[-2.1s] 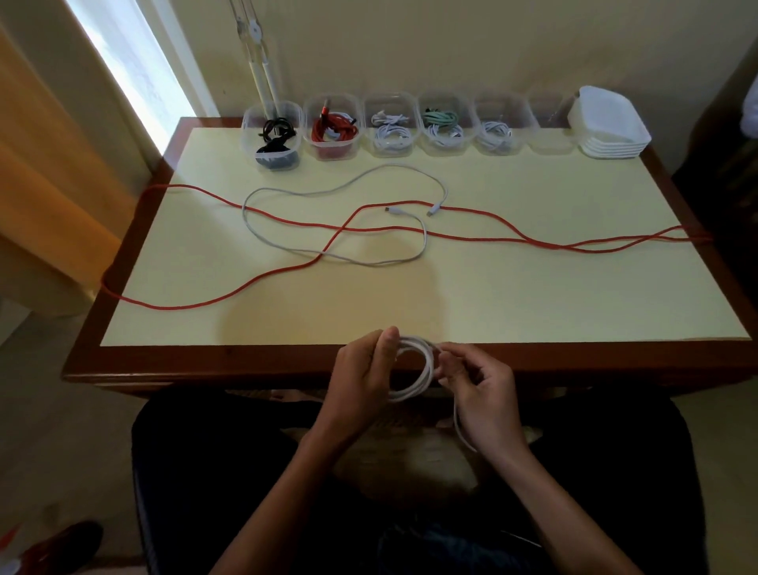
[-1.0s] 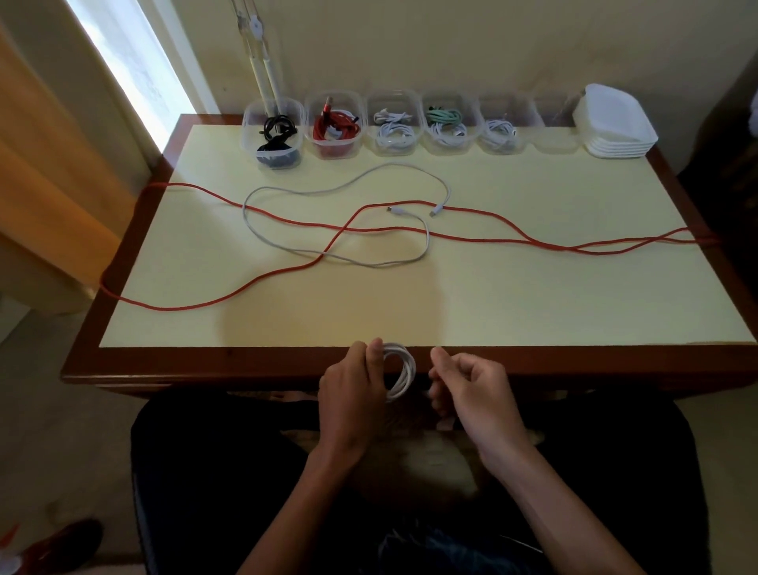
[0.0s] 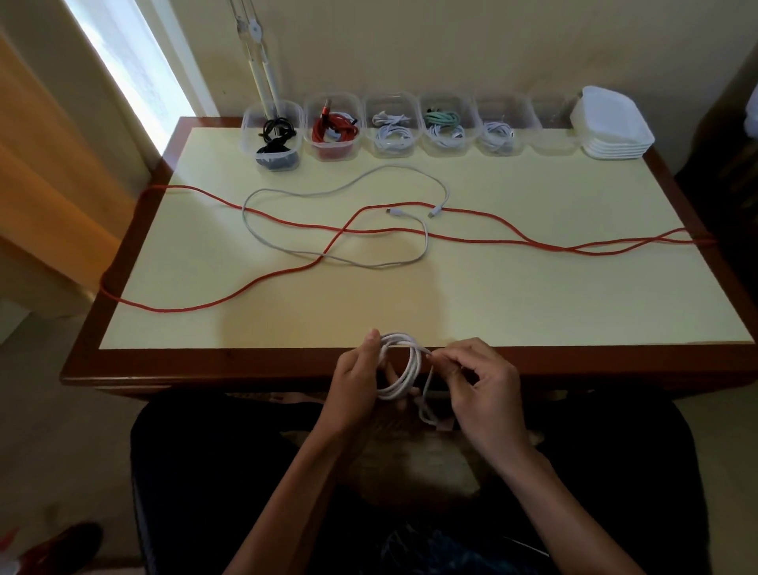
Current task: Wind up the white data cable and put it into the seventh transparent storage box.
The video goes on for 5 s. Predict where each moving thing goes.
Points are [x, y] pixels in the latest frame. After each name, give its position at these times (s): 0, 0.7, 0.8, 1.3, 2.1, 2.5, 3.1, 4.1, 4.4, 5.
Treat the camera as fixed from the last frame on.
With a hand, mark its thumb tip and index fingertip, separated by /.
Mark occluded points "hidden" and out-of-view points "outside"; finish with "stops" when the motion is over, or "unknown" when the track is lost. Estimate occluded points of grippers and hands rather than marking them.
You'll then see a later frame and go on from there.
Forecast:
white data cable: [399, 365] [415, 366] [416, 368] [421, 385] [419, 369] [416, 383] [423, 364] [381, 384] [385, 388] [387, 394]
left hand: [373, 329]/[405, 380] [396, 330]/[405, 361] [399, 329]/[402, 363] [418, 342]/[409, 373] [407, 369]/[412, 358] [405, 389]/[408, 382] [386, 395]/[397, 393] [338, 394]/[351, 398] [333, 402]/[343, 394] [357, 374]/[374, 392]
right hand: [434, 354]/[428, 358] [423, 367]/[418, 353] [424, 368]/[411, 354] [417, 364]/[410, 379] [430, 357]/[419, 352] [423, 373]/[408, 393] [435, 353]/[431, 363] [394, 377]/[383, 387] [399, 382]/[389, 376] [403, 385]/[400, 388]

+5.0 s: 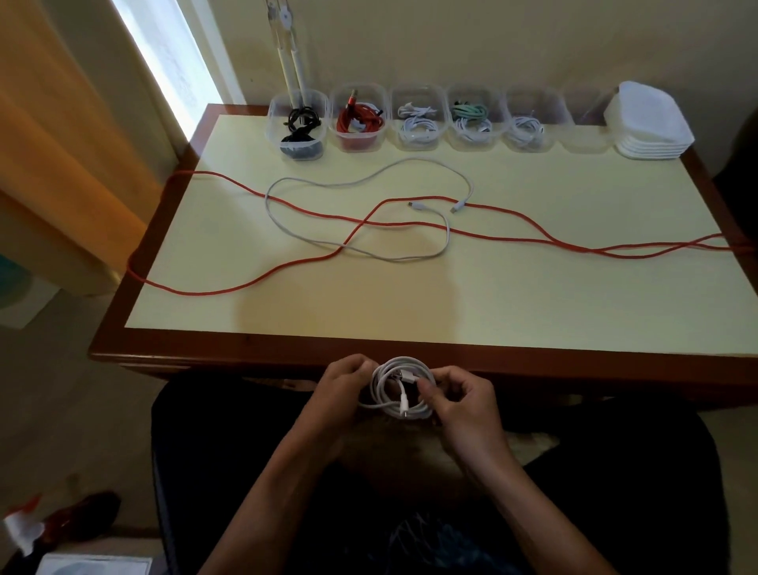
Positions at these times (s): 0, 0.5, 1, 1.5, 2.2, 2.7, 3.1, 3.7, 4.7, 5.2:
white data cable: [402, 388] [397, 380] [371, 408] [383, 382] [392, 366] [414, 366] [417, 365] [429, 350] [524, 291] [571, 147]
left hand: [372, 365]/[389, 384] [369, 355]/[380, 377] [371, 370]/[381, 366] [362, 343]/[371, 344] [358, 328]/[378, 355] [383, 333]/[404, 352] [389, 329]/[402, 350] [407, 319]/[421, 329] [475, 217]/[468, 196] [476, 212]/[467, 192]
right hand: [419, 380]/[415, 382] [392, 380]/[403, 416] [443, 367]/[450, 388] [415, 351]/[413, 361] [423, 364]/[416, 359] [426, 370]/[414, 356] [423, 361]/[416, 363] [442, 351]/[445, 345] [542, 287]/[547, 287] [583, 141]/[592, 141]

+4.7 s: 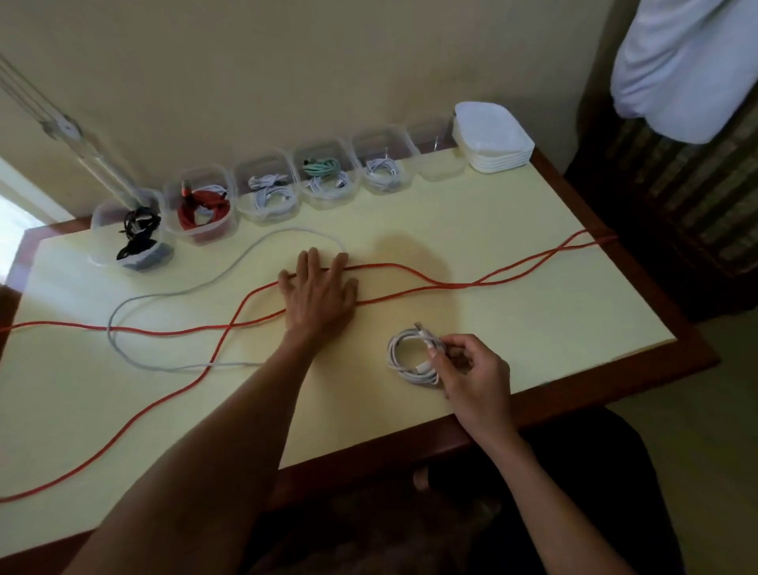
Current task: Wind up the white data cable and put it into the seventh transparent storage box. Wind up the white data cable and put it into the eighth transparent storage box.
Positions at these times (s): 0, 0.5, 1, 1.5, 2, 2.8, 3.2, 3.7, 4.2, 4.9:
white data cable: [416, 354] [417, 192] [375, 145] [382, 158] stops
white data cable: [225, 302] [225, 302] [225, 302] [225, 302] [227, 311] [215, 372] [192, 431] [191, 436] [195, 429] [173, 413]
long red cable: [231, 325] [231, 325] [231, 325] [231, 325] [230, 335] [232, 394] stops
left hand: [352, 281]/[341, 259] [350, 278]/[338, 255] [348, 275]/[337, 253] [348, 277]/[339, 254] [293, 325]/[307, 310] [290, 459]/[294, 452] [198, 478]/[225, 461] [253, 512]/[281, 543] [97, 475]/[82, 486] [126, 521]/[157, 545]
right hand: [430, 349]/[436, 345] [427, 183]/[434, 183] [384, 139]/[392, 124] [407, 126]/[401, 134] [372, 307]/[372, 286] [326, 422]/[335, 423] [316, 454]/[300, 451] [295, 448]/[287, 436] [196, 514]/[205, 516] [87, 480]/[101, 474]

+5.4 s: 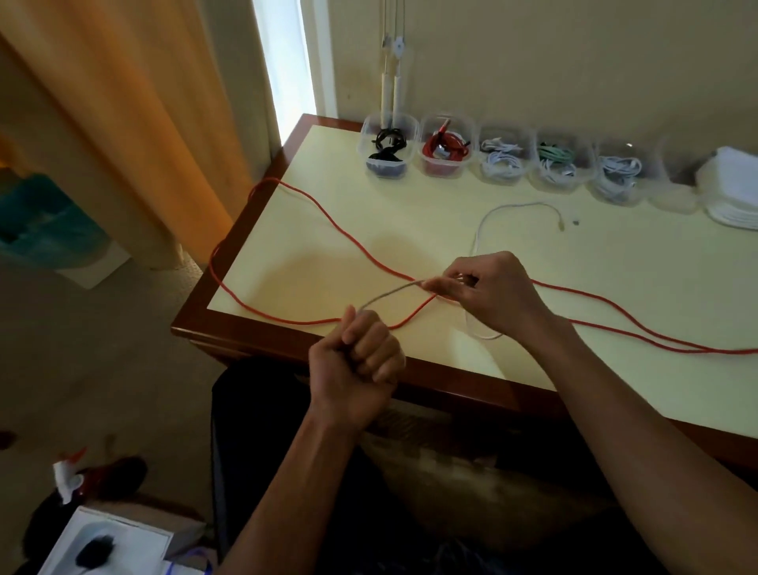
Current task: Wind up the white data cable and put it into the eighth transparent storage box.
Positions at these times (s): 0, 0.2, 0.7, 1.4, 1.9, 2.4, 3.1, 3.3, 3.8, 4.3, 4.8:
white data cable: [444, 279] [450, 268] [505, 344] [505, 364] [471, 349] [506, 379] [463, 348] [488, 381] [488, 405] [492, 383] [492, 407]
left hand: [363, 307]/[354, 341] [362, 276]/[354, 274] [492, 353]/[511, 368] [495, 380]/[489, 387] [454, 297]/[476, 292] [517, 376]/[508, 402] [458, 325]/[477, 336] [495, 354]/[511, 397] [482, 363]/[492, 391] [483, 364]/[514, 396] [495, 373]/[496, 408]
right hand: [425, 278]/[440, 282] [481, 260]/[491, 267] [512, 384]/[506, 374] [524, 377]/[511, 365] [524, 374]/[513, 373] [528, 354]/[512, 360] [495, 373]/[485, 383] [508, 357]/[513, 367] [487, 362]/[497, 390] [517, 344]/[503, 364] [507, 382]/[499, 389]

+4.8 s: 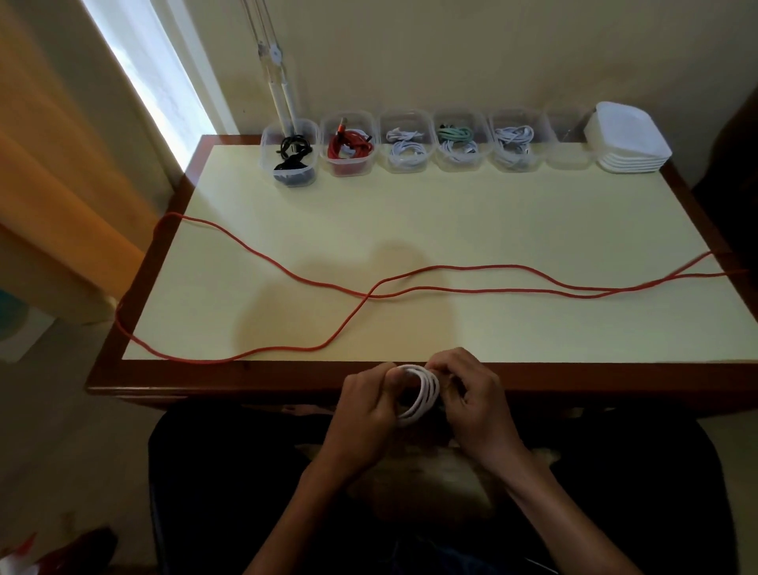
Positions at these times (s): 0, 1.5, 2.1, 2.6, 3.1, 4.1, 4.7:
white data cable: [417, 394] [405, 406] [416, 411] [421, 421] [427, 412] [435, 399] [435, 415]
left hand: [408, 362]/[417, 394] [397, 386]/[400, 407] [406, 398]/[398, 415] [409, 398]/[396, 418] [416, 382]/[410, 409] [421, 385]/[418, 404] [432, 395]/[444, 387]
right hand: [428, 366]/[423, 374] [435, 379]/[440, 400] [425, 411]/[425, 418] [431, 410]/[430, 421] [452, 402]/[444, 405] [441, 378]/[443, 376] [447, 397]/[434, 372]

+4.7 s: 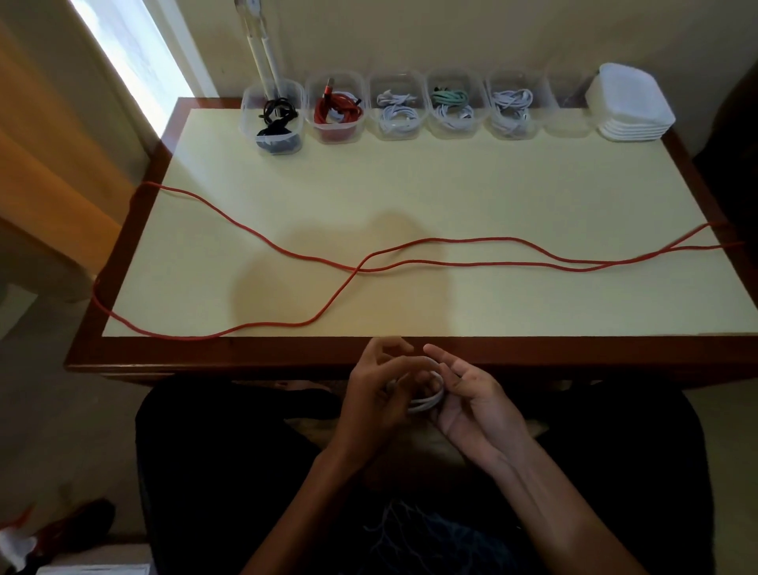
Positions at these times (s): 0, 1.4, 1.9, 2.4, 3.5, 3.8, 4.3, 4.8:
white data cable: [424, 389] [424, 370] [420, 360] [403, 369] [392, 397] [400, 401] [400, 384] [388, 392]
left hand: [421, 370]/[433, 362] [413, 375]/[407, 374] [381, 374]/[390, 378] [361, 387]/[366, 366] [384, 377]/[370, 355] [384, 384]/[391, 361] [380, 368]/[411, 362] [366, 361]/[387, 368]
right hand: [436, 371]/[424, 346] [441, 353]/[439, 349] [448, 347]/[443, 344] [430, 347]/[423, 342] [381, 376]/[377, 374] [432, 302]/[428, 309] [430, 365]/[422, 365] [406, 376]/[393, 370]

